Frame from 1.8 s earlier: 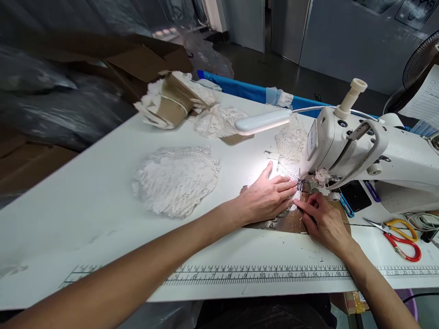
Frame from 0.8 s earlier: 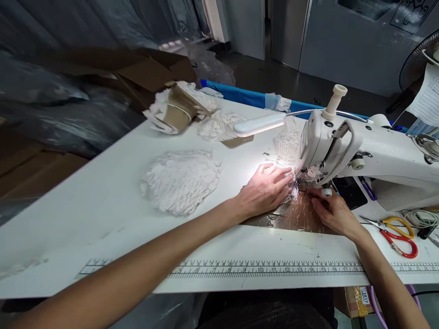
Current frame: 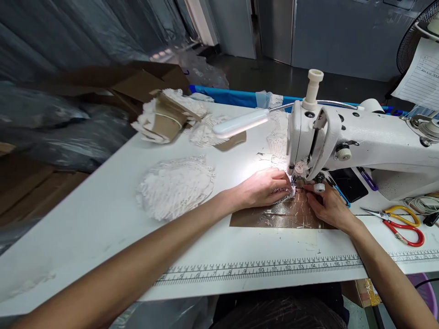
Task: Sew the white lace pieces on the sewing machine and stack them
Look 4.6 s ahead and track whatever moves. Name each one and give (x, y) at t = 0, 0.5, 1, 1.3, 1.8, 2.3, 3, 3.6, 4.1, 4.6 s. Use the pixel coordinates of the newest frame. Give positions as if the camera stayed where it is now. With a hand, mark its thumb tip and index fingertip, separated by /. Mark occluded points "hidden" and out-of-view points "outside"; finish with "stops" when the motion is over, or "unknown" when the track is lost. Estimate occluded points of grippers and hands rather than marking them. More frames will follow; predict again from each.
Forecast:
white lace piece: (283, 180) (283, 181) (278, 174) (278, 173) (279, 174) (279, 174) (278, 171) (277, 170) (274, 166) (273, 165)
left hand: (289, 190)/(289, 191) (288, 185)/(288, 189) (290, 188)/(284, 192) (286, 193)/(287, 195) (288, 194)/(287, 196) (288, 194)/(287, 196) (286, 195)/(283, 198) (284, 190)/(283, 189) (284, 191)/(281, 191) (285, 190)/(286, 186)
right hand: (309, 194)/(301, 196) (308, 195)/(301, 196) (300, 197)/(293, 189) (300, 198)/(292, 189) (307, 194)/(298, 187) (304, 198)/(293, 191) (300, 202)/(291, 194) (302, 201)/(294, 191) (310, 182)/(308, 194) (310, 188)/(317, 197)

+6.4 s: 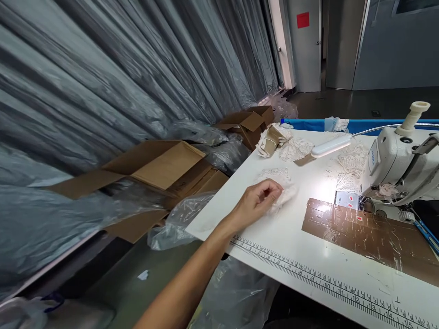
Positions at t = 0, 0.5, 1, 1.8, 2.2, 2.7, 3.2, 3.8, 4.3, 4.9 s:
white lace piece: (283, 194) (322, 241) (341, 262) (345, 259) (344, 259) (342, 265) (341, 272) (339, 236) (343, 236) (331, 219)
left hand: (280, 193)/(276, 201) (321, 217)/(319, 217) (351, 242)/(344, 245) (344, 226)/(346, 236) (346, 232)/(347, 233) (346, 247)/(344, 252) (333, 246)/(334, 243) (351, 220)/(352, 222) (358, 218)/(350, 222) (352, 201)/(347, 203)

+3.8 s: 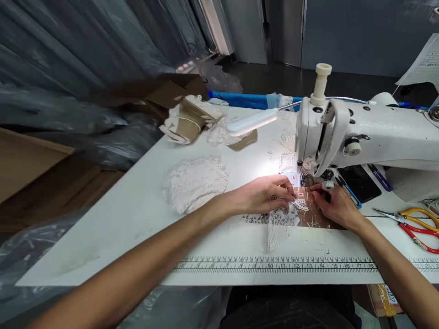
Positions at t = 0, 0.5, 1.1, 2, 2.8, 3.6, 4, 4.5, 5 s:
white lace piece: (280, 219) (283, 219) (272, 204) (277, 201) (280, 202) (274, 213) (265, 222) (271, 213) (279, 202)
left hand: (290, 201)/(293, 202) (295, 197)/(291, 202) (292, 182)/(288, 184) (292, 203)/(289, 208) (289, 204)/(292, 196) (276, 194)/(277, 192) (276, 206)/(287, 196) (283, 192)/(281, 193) (287, 201)/(289, 195)
right hand: (314, 193)/(311, 195) (296, 207)/(295, 204) (288, 203)/(292, 200) (308, 219)/(295, 216) (307, 213)/(295, 214) (291, 201)/(293, 203) (285, 209)/(292, 214) (284, 209)/(287, 203) (298, 200)/(292, 197)

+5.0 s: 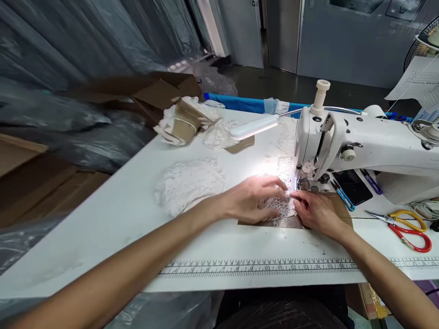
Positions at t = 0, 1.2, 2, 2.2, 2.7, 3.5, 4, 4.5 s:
white lace piece: (276, 205) (277, 200) (280, 196) stops
left hand: (284, 204)/(286, 198) (290, 209)/(287, 212) (289, 207)/(289, 210) (289, 208)/(289, 211) (290, 210)/(289, 213) (286, 202)/(288, 194) (288, 208)/(290, 198) (288, 208)/(291, 199)
right hand: (294, 202)/(289, 200) (309, 214)/(294, 213) (307, 211)/(292, 207) (304, 219)/(290, 220) (308, 214)/(292, 209) (306, 214)/(290, 211) stops

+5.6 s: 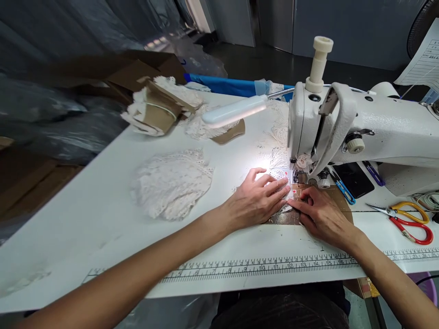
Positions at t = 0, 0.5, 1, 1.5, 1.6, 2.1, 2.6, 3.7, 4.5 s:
white lace piece: (279, 189) (280, 187) (280, 187) (280, 181) (280, 180) (280, 179) (279, 178) (277, 176) (279, 180)
right hand: (301, 210)/(286, 203) (304, 203)/(291, 196) (304, 203)/(295, 199) (303, 207)/(290, 197) stops

